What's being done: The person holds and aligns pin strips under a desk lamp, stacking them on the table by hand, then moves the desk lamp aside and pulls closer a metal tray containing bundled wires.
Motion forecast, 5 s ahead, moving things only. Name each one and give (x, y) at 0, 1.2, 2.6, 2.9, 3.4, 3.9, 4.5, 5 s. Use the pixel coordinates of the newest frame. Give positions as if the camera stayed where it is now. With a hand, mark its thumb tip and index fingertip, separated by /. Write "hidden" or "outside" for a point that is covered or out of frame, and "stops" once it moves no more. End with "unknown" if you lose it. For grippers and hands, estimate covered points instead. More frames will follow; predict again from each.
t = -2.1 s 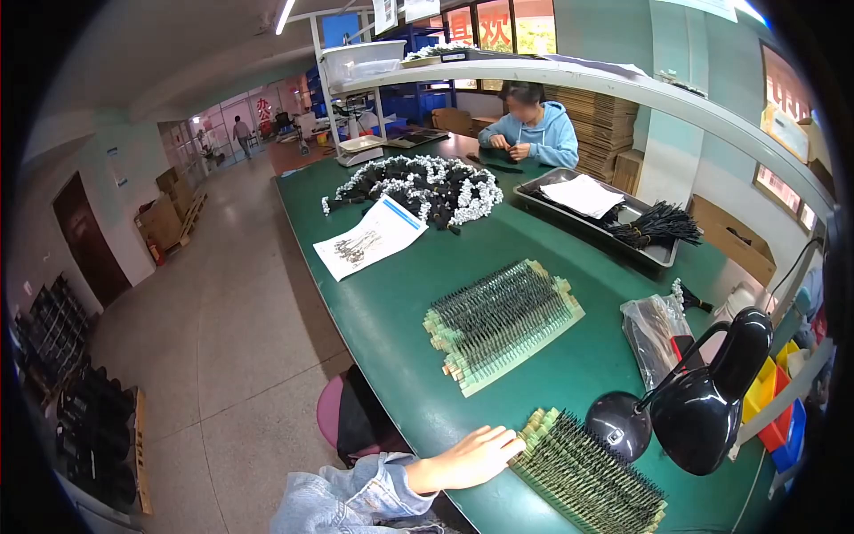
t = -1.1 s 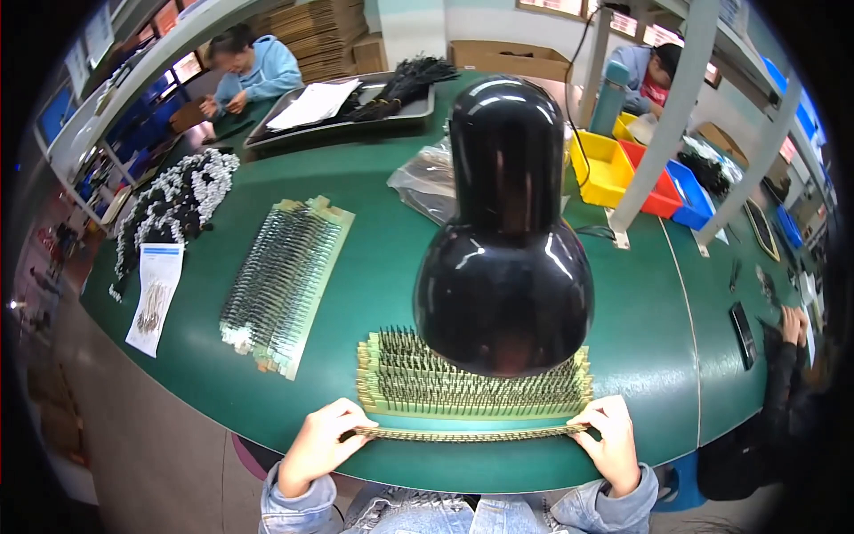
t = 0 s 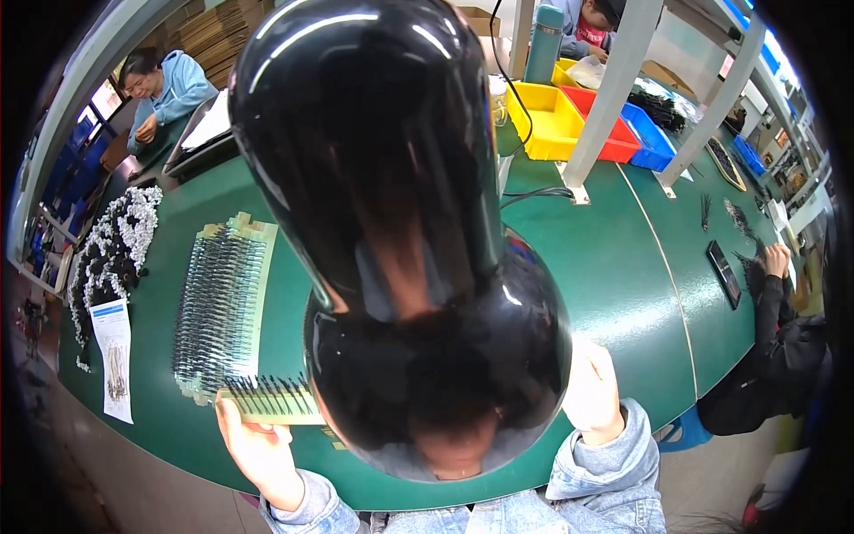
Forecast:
green strip of black pins: (278, 402) (314, 402) (335, 412) (583, 353) (554, 362) (445, 421) (265, 302) (232, 303)
left hand: (222, 402)/(227, 379) (261, 396)/(268, 379) (308, 414)/(294, 366) (287, 416)/(282, 373) (303, 418)/(275, 380) (345, 467)/(350, 441) (261, 361)/(258, 356) (219, 351)/(203, 343)
right hand: (565, 355)/(535, 340) (601, 336)/(578, 315) (650, 300)/(634, 278) (651, 314)/(630, 294) (640, 311)/(621, 312) (603, 329)/(579, 327) (592, 392)/(584, 386) (582, 403)/(590, 376)

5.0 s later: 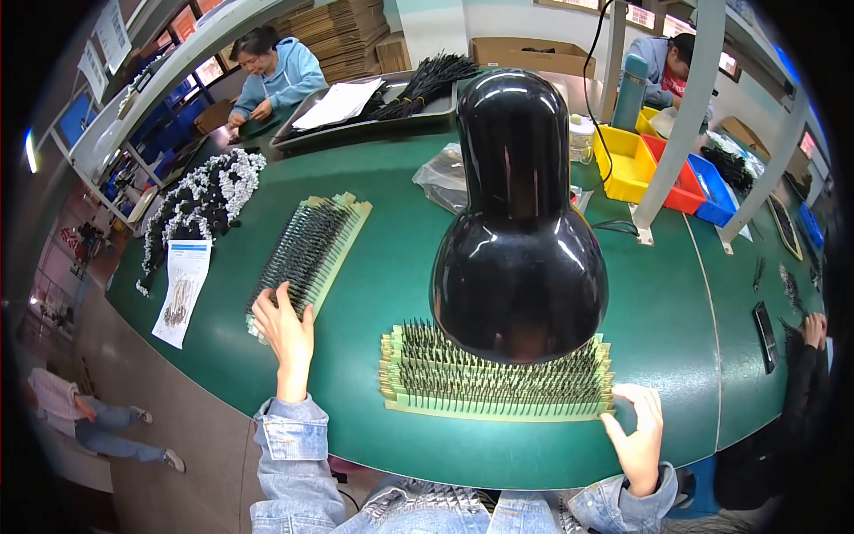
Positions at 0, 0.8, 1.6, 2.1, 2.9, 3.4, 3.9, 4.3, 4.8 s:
green strip of black pins: (496, 405) (497, 414) (485, 408) (392, 352) (346, 354) (335, 349) (351, 353) (403, 370) (435, 378)
left hand: (298, 303)/(285, 292) (404, 437)/(398, 405) (378, 412)/(375, 403) (343, 343)/(350, 333) (286, 345)/(297, 335) (289, 346)/(301, 336) (300, 348)/(316, 338) (369, 346)/(390, 354) (413, 358)/(424, 356)
right hand: (610, 418)/(622, 392) (598, 422)/(607, 395) (598, 418)/(605, 397) (634, 339)/(620, 330) (595, 375)/(584, 344) (597, 383)/(584, 349) (615, 366)/(601, 337) (637, 355)/(644, 325) (663, 341)/(655, 320)

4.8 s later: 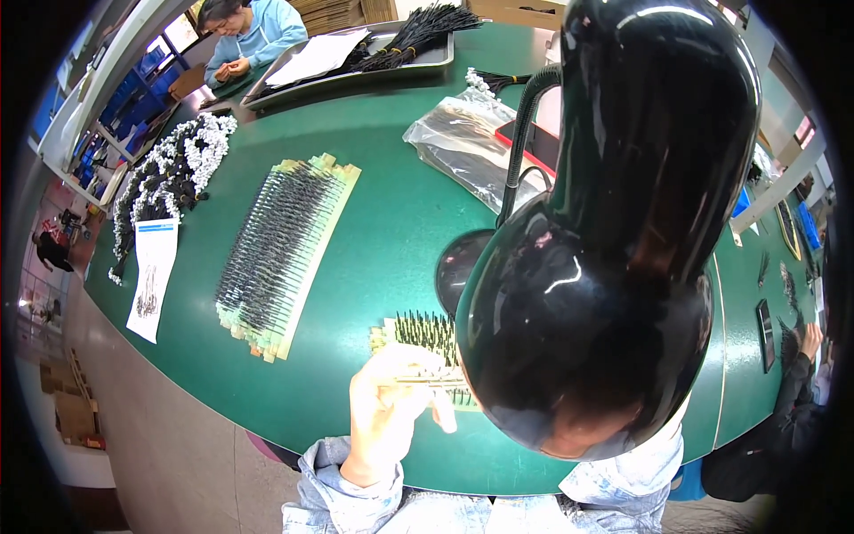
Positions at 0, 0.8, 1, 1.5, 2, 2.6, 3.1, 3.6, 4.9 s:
green strip of black pins: (438, 382) (423, 372) (412, 368) (640, 377) (600, 389) (610, 371) (621, 365) (512, 402) (329, 261)
left hand: (416, 373)/(428, 368) (410, 375)/(398, 318) (395, 362)/(381, 311) (344, 345)/(359, 303) (312, 358)/(336, 315) (300, 365)/(307, 347) (318, 347)/(338, 346) (399, 426)/(404, 415) (386, 387)/(374, 357)
right hand: (682, 343)/(675, 318) (700, 349)/(689, 320) (701, 350)/(692, 323) (701, 362)/(682, 345) (693, 372)/(663, 353) (674, 362)/(637, 338) (675, 363)/(636, 330) (683, 356)/(656, 344) (601, 406)/(626, 368)

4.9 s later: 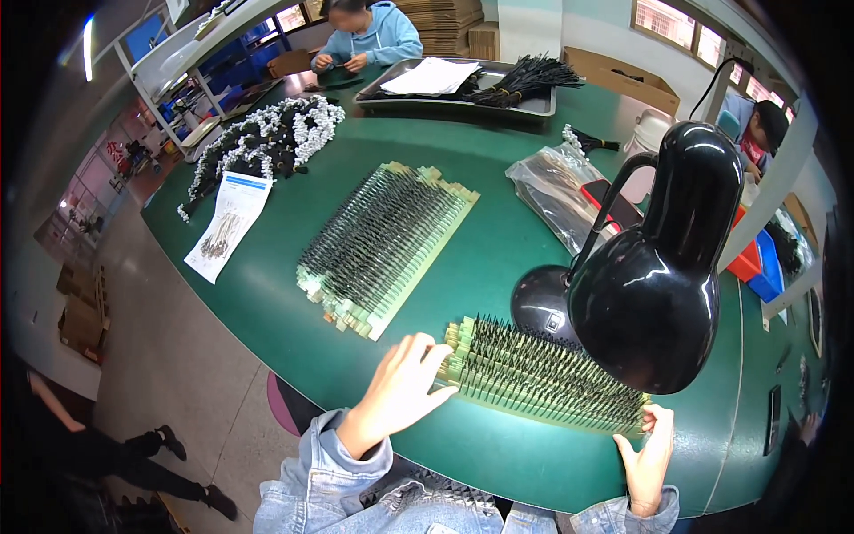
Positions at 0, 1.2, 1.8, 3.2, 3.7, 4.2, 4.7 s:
green strip of black pins: (540, 410) (542, 419) (533, 436) (444, 332) (466, 355) (491, 378) (489, 390)
left hand: (446, 380)/(445, 349) (447, 410)/(451, 381) (433, 418)/(436, 396) (400, 322)/(403, 314) (443, 337)/(444, 329) (468, 361)/(473, 357) (474, 372)/(479, 351)
right hand: (619, 443)/(649, 410) (630, 449)/(642, 437) (620, 455)/(627, 443) (658, 412)/(651, 387) (676, 400)/(674, 381) (678, 405)/(690, 384) (712, 397)/(706, 378)

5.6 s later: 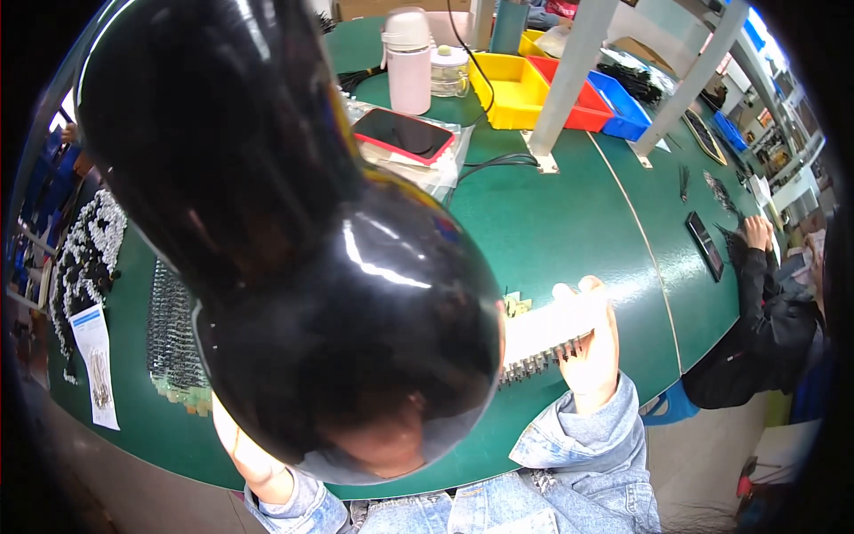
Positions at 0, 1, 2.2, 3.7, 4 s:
green strip of black pins: (536, 336) (251, 338) (229, 320) stops
green strip of black pins: hidden (391, 402) (412, 395) (437, 412) (437, 403)
left hand: (243, 414)/(229, 374) (250, 445)/(252, 430) (307, 425)/(293, 399) (294, 521)/(256, 480) (272, 525)/(245, 483)
right hand: (602, 297)/(577, 283) (551, 346)/(529, 331) (520, 375)/(530, 353) (498, 372)/(504, 365) (500, 371)/(506, 364)

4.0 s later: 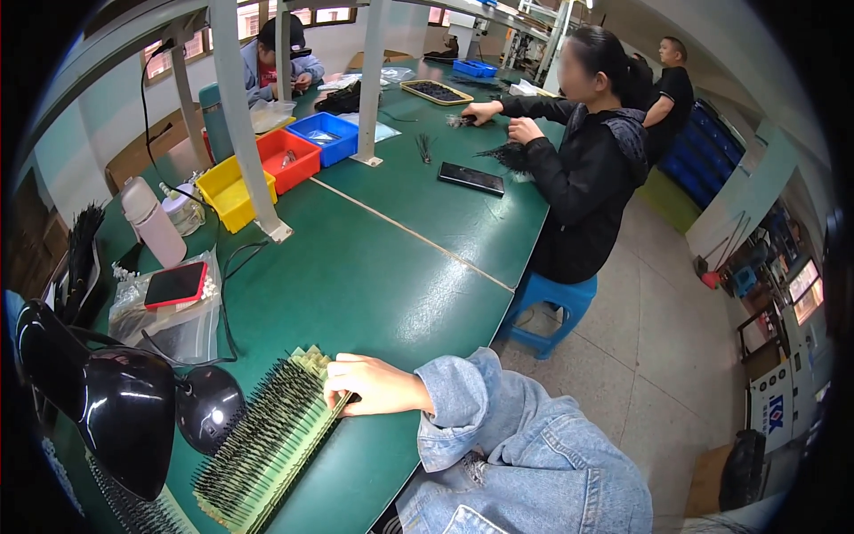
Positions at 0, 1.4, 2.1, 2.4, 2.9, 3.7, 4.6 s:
green strip of black pins: (296, 463) (297, 478) (320, 459) (312, 456) (303, 459) (180, 533) (218, 521)
left hand: outside outside outside outside outside outside outside/(186, 530)
right hand: (342, 411)/(339, 403) (366, 405)/(349, 390) (365, 407)/(352, 397) (358, 409)/(345, 400) (347, 401)/(335, 392) (302, 367)/(287, 374) (340, 341)/(328, 346)

